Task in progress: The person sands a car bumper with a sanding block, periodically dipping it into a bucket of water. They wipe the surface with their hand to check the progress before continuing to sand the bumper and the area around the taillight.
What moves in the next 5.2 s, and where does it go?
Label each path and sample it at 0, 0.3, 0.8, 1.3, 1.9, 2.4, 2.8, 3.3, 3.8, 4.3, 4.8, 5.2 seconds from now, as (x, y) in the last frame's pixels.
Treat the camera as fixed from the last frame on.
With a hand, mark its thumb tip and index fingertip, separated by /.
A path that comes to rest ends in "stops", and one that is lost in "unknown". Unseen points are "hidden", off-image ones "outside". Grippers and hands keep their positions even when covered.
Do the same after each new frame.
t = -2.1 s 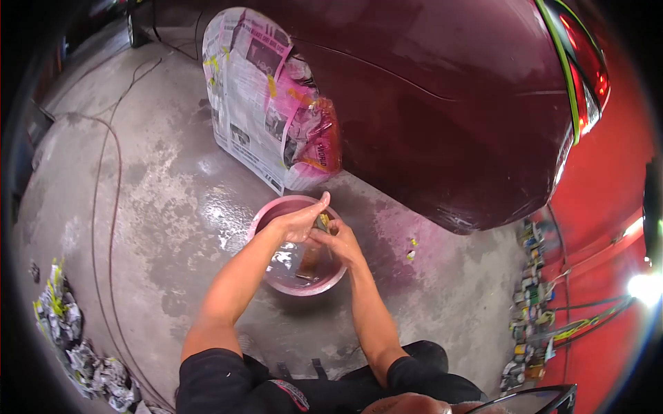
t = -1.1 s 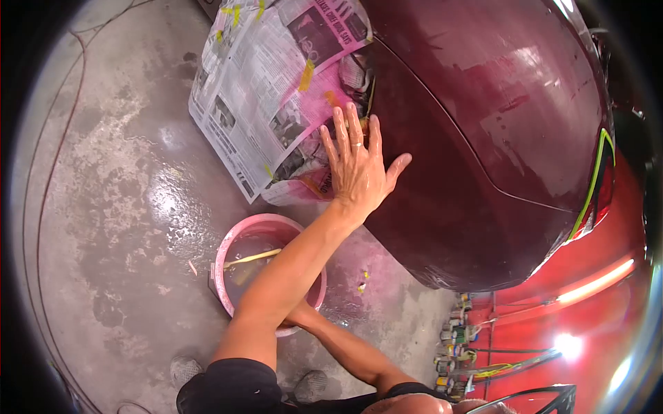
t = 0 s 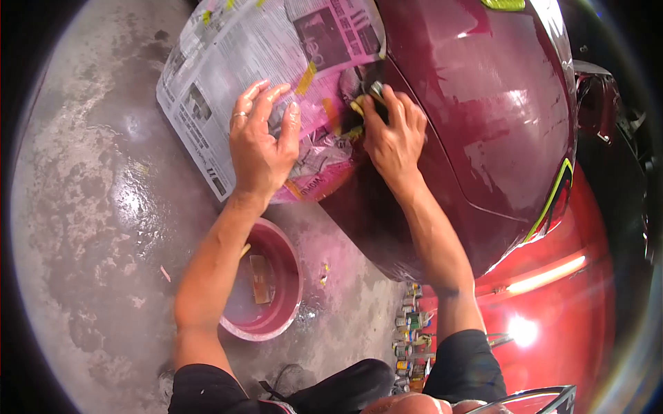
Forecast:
yellow sanding block wrapped in sandpaper: (371, 101) (367, 111) (382, 146) (383, 73) (386, 101) (386, 77) (381, 110) (385, 86) (399, 161) (403, 183) (391, 103) (413, 116)
left hand: (293, 105)/(286, 85) (292, 95)/(284, 75) (250, 57)/(247, 45) (286, 64)/(280, 50) (310, 82)/(303, 58) (306, 76)/(300, 57) (322, 82)/(312, 62) (300, 70)/(287, 51) (299, 72)/(286, 52) (331, 103)/(323, 86) (340, 102)/(331, 81) (332, 104)/(324, 85)
right hand: (376, 128)/(369, 102) (372, 136)/(366, 109) (381, 154)/(376, 132) (391, 100)/(383, 77) (390, 118)/(384, 95) (387, 99)/(383, 77) (381, 118)/(375, 98) (383, 110)/(375, 93) (401, 165)/(396, 147) (404, 189)/(399, 171) (399, 129)/(392, 105) (422, 138)/(425, 119)

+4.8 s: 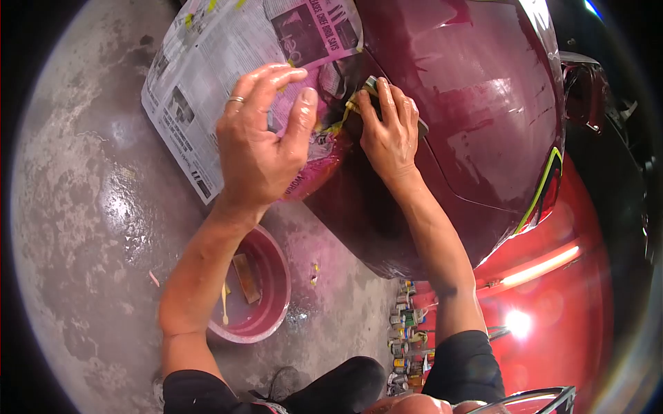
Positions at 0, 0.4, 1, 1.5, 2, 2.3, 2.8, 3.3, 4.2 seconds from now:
yellow sanding block wrapped in sandpaper: (370, 96) (393, 108) (400, 119) (357, 59) (374, 115) (382, 111) (368, 158) (379, 118) (381, 135)
left hand: (310, 93)/(301, 74) (303, 97)/(295, 79) (279, 85)/(275, 64) (293, 97)/(288, 76) (306, 89)/(297, 70) (315, 96)/(308, 78) (326, 113)/(320, 93) (306, 109)/(299, 96) (297, 102)/(291, 87)
right hand: (379, 122)/(370, 97) (403, 130)/(404, 111) (401, 123)/(400, 102) (369, 84)/(365, 59) (379, 139)/(374, 118) (380, 133)/(380, 112) (362, 158)/(359, 139) (381, 145)/(374, 124) (370, 166)/(365, 148)

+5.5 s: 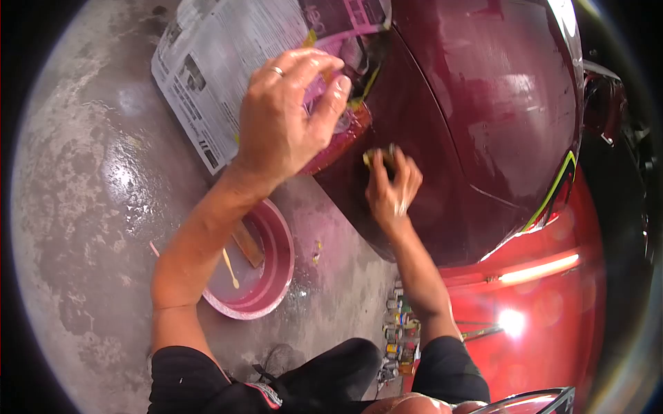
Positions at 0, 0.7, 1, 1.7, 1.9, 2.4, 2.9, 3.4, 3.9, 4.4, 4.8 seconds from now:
yellow sanding block wrapped in sandpaper: (381, 158) (338, 173) (375, 145) (379, 141) (342, 169) (395, 113) (393, 117) (415, 138) (424, 143) (431, 186) (411, 127)
left hand: (334, 71)/(331, 53) (330, 80)/(323, 64) (333, 87)/(325, 74) (329, 81)/(319, 67) (333, 86)/(326, 69) (334, 78)/(329, 60) (346, 103)/(341, 87) (364, 114)/(363, 97) (361, 105)/(361, 88) (360, 104)/(359, 88) (370, 104)/(366, 88)
right hand: (379, 163)/(378, 146) (345, 177)/(342, 161) (368, 159)/(364, 143) (363, 162)/(360, 145) (345, 175)/(341, 159) (394, 130)/(389, 111) (403, 140)/(396, 120) (426, 156)/(420, 135) (427, 165)/(427, 147) (425, 183)/(426, 166) (415, 145)/(410, 124)

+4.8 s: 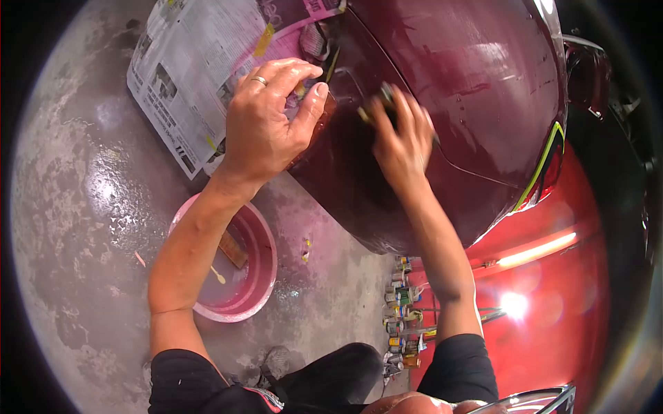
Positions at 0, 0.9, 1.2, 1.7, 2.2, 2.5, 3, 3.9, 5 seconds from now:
yellow sanding block wrapped in sandpaper: (378, 107) (373, 254) (358, 281) (328, 235) (293, 182) (329, 210) (303, 172) (298, 184) (326, 169)
left hand: (319, 82)/(314, 66) (350, 220)/(350, 225) (351, 263)/(365, 260) (345, 239)/(337, 220) (310, 175)/(289, 168) (337, 199)/(317, 192) (323, 176)/(306, 170) (313, 191)/(297, 182) (345, 183)/(331, 168)
right hand: (385, 125)/(375, 103) (372, 253)/(371, 240) (370, 266)/(352, 262) (371, 264)/(364, 264) (366, 274)/(362, 274) (338, 285)/(334, 284) (335, 296)/(332, 293) (328, 296)/(327, 291) (322, 294)/(322, 286)

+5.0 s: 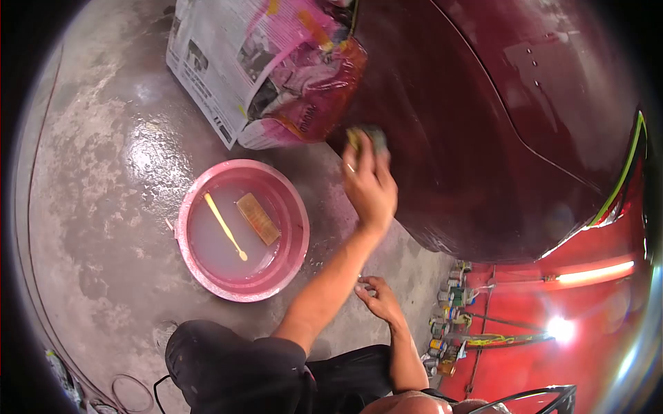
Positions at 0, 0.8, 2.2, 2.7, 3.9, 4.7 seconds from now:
yellow sanding block wrapped in sandpaper: (366, 141) (364, 135) (390, 86) (421, 132) (410, 147) (320, 204)
left hand: (389, 160)/(371, 139) (390, 158)/(375, 136) (411, 121)/(398, 93) (421, 142)/(423, 114) (403, 168)/(422, 141) (311, 226)/(318, 207)
right hand: (356, 287)/(359, 278) (362, 281)/(365, 274) (343, 284)/(349, 271) (342, 286)/(348, 273) (343, 283)/(349, 259) (289, 220)/(308, 196)

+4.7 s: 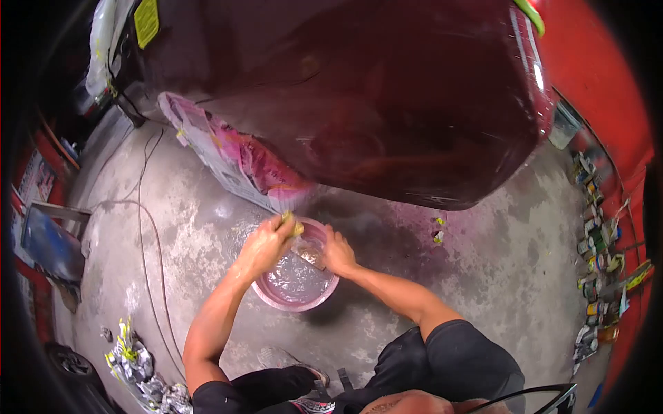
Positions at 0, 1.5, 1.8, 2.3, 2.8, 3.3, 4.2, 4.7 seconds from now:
yellow sanding block wrapped in sandpaper: (291, 225) (436, 217) (352, 216) (346, 232) (436, 232) (463, 207) (533, 161) (538, 156)
pink plastic basin: (295, 265) (310, 269) (310, 269) (310, 269) (304, 269) stops
left hand: (291, 240)/(292, 227) (428, 226)/(441, 217) (355, 217)/(341, 202) (350, 220)/(341, 229) (337, 238)/(337, 218) (307, 229)/(304, 214) stops
right hand: (322, 245)/(330, 222) (390, 243)/(399, 248) (374, 215)/(379, 208) (345, 243)/(356, 236) (416, 231)/(434, 230) (451, 201)/(472, 199) (504, 159)/(529, 155) (512, 154)/(539, 153)

